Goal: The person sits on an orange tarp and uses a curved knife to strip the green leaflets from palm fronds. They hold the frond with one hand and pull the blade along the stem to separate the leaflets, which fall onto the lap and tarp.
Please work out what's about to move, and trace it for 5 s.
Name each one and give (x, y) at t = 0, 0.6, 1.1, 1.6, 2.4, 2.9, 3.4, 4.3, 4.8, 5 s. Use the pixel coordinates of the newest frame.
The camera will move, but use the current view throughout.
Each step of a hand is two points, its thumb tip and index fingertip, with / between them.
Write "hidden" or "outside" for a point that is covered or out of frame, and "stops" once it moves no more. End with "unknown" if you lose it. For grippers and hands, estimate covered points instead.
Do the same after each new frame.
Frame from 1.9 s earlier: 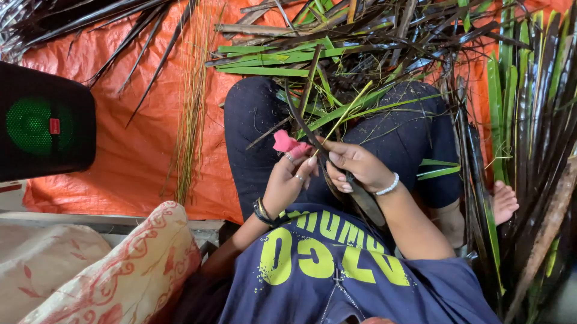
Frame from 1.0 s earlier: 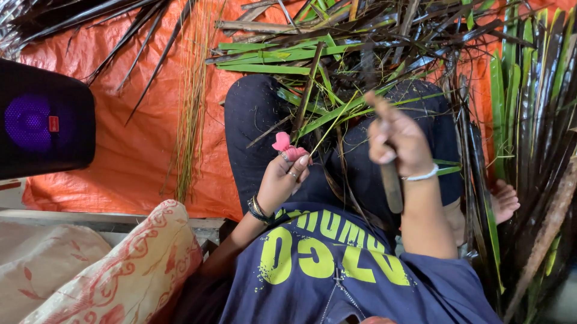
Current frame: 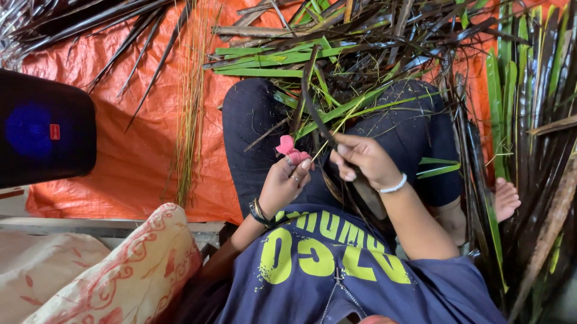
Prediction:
curved knife: (335, 147) (332, 159) (346, 146) (398, 111) (373, 120) (361, 124) (383, 123) (470, 126) (484, 143) (482, 144)
thin palm midrib: (347, 117) (347, 122) (345, 123) (325, 125) (139, 26) (187, 84) hidden hidden hidden hidden
left hand: (308, 161)/(314, 163) (310, 161)/(315, 167) (306, 163)/(312, 168) (296, 162)/(302, 163) (169, 102)/(173, 91) (185, 126)/(188, 119) (227, 84)/(213, 71) (245, 80)/(247, 72) stops
right hand: (340, 150)/(330, 132) (337, 164)/(325, 144) (356, 155)/(346, 125) (400, 107)/(399, 84) (374, 116)/(367, 95) (364, 118)/(361, 100) (380, 120)/(374, 94) (457, 125)/(442, 133) (464, 149)/(508, 131) (469, 151)/(477, 151)

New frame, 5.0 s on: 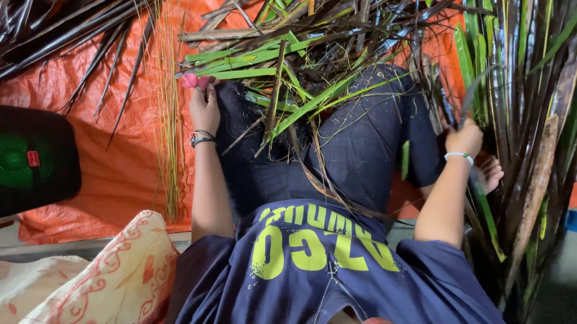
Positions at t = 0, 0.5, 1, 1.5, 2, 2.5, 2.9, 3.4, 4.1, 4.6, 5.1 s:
curved knife: (463, 119) (494, 111) (492, 109) (487, 108) (371, 140) (290, 174) (319, 130) (327, 124) (332, 126) (446, 105) (474, 111)
long green-brown palm leaflet: (474, 108) (480, 104) (484, 97) (486, 97) (396, 113) (267, 70) (282, 52) (283, 49) (210, 81) (303, 113) (341, 129)
left hand: (210, 86)/(216, 80) (210, 86)/(217, 80) (209, 87)/(216, 81) (209, 87)/(215, 82) (281, 118)/(316, 127) (273, 130)/(270, 105) (267, 120)/(267, 103) (271, 124)/(268, 109) (253, 121)/(246, 103) (152, 122)/(209, 110) (223, 122)/(218, 114)
right hand: (451, 127)/(459, 126) (470, 112)/(488, 119) (477, 111)/(489, 114) (465, 106)/(487, 119) (335, 131)/(342, 130) (291, 175)/(275, 163) (322, 138)/(307, 131) (319, 138)/(315, 127) (318, 145)/(324, 134) (419, 108)/(428, 107) (445, 110)/(452, 108)

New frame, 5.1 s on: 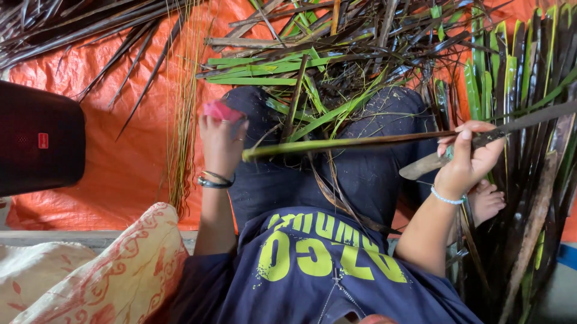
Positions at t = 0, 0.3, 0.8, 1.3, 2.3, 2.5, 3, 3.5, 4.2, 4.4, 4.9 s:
curved knife: (494, 134) (496, 136) (514, 146) (418, 132) (321, 157) (318, 162) (320, 175) (328, 154) (323, 150) (330, 152) (323, 147)
long green-brown palm leaflet: (361, 141) (378, 164) (408, 146) (289, 41) (451, 62) (452, 91) (418, 64) (388, 44) (433, 54) (368, 31) (411, 49)
left hand: (247, 123)/(242, 115) (302, 178)/(307, 170) (284, 162)/(292, 161) (282, 132)/(281, 115) (314, 141)/(321, 145) (314, 147)/(313, 158) (310, 173)/(310, 182) (325, 156)/(319, 135) (308, 148)/(307, 151) (313, 134)/(321, 146) (303, 135)/(303, 140)
right hand: (466, 131)/(472, 130) (475, 131)/(483, 128) (515, 133)/(527, 126) (432, 128)/(430, 100) (324, 159)/(312, 142) (324, 167)/(311, 164) (330, 183)/(315, 174) (332, 157)/(324, 135) (330, 154)/(317, 133) (337, 154)/(321, 128) (334, 155)/(322, 126)

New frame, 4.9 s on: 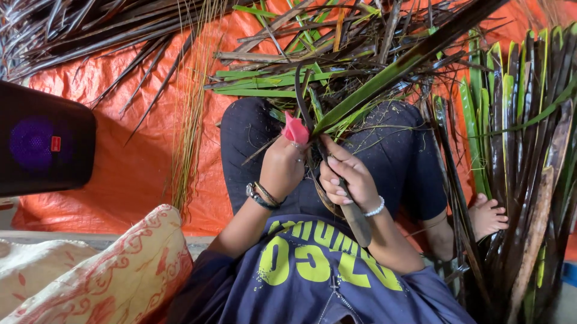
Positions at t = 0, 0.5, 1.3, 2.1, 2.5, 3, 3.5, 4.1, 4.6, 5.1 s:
curved knife: (323, 153) (311, 142) (391, 66) (327, 131) (319, 135) (319, 136) (319, 140) (368, 105) (415, 84) (370, 113)
long green-brown palm leaflet: (406, 63) (389, 61) (335, 83) (354, 44) (379, 57) (389, 69) (385, 69) (373, 81) (358, 90) (299, 52)
left hand: (304, 142)/(304, 147) (307, 142)/(300, 153) (246, 164)/(247, 169) (299, 122)/(305, 109) (307, 129)/(305, 113) (307, 131)/(308, 127) (307, 132)/(305, 145) (283, 145)/(282, 157) (241, 156)/(249, 154) (257, 120)/(268, 128)
right hand: (333, 161)/(321, 134) (316, 146)/(304, 133) (391, 62)/(390, 46) (331, 137)/(320, 145) (322, 141)/(315, 112) (326, 145)/(317, 111) (326, 155)/(317, 122) (374, 119)/(371, 83) (416, 96)/(424, 58) (378, 133)/(373, 92)

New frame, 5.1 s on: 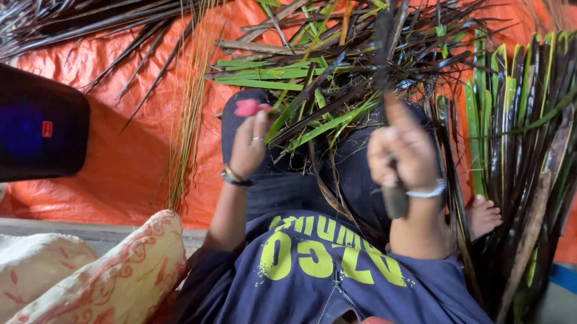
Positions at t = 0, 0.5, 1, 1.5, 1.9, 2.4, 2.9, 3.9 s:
curved knife: (385, 112) (327, 133) (333, 132) (371, 116) (397, 98) (546, 128) (340, 128) (384, 114)
long green-brown palm leaflet: (311, 45) (376, 73) (399, 76) (395, 77) (379, 87) (380, 71) (381, 47) (388, 89)
left hand: (264, 114)/(274, 122) (314, 126)/(314, 132) (319, 133)/(315, 121) (306, 147)/(305, 147) (271, 146)/(270, 151) (192, 146)/(200, 136) (321, 118)/(324, 103) (284, 144)/(276, 152)
right hand: (391, 133)/(389, 91) (337, 149)/(331, 111) (341, 145)/(335, 113) (376, 126)/(373, 92) (403, 111)/(405, 75) outside/(546, 123) (349, 145)/(344, 102) (390, 123)/(387, 87)

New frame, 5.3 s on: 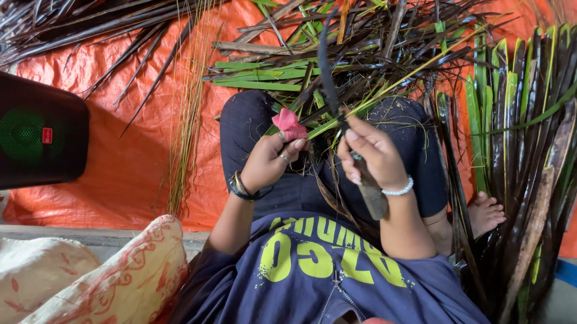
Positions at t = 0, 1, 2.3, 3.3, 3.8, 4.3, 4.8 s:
curved knife: (343, 124) (531, 122) (322, 149) (358, 122) (329, 140) (386, 99) (324, 156)
long green-brown palm leaflet: (397, 85) (242, 106) (387, 72) (380, 76) (382, 69) (373, 76) (373, 75)
left hand: (303, 141)/(305, 149) (215, 137)/(221, 138) (306, 135)/(310, 152) (288, 145)/(290, 160) (300, 147)/(299, 144) (289, 153)/(289, 145) (297, 156)/(307, 155)
right hand: (352, 135)/(340, 109) (555, 101)/(573, 62) (334, 159)/(315, 133) (366, 132)/(352, 100) (336, 146)/(323, 119) (391, 109)/(380, 74) (336, 162)/(312, 137)

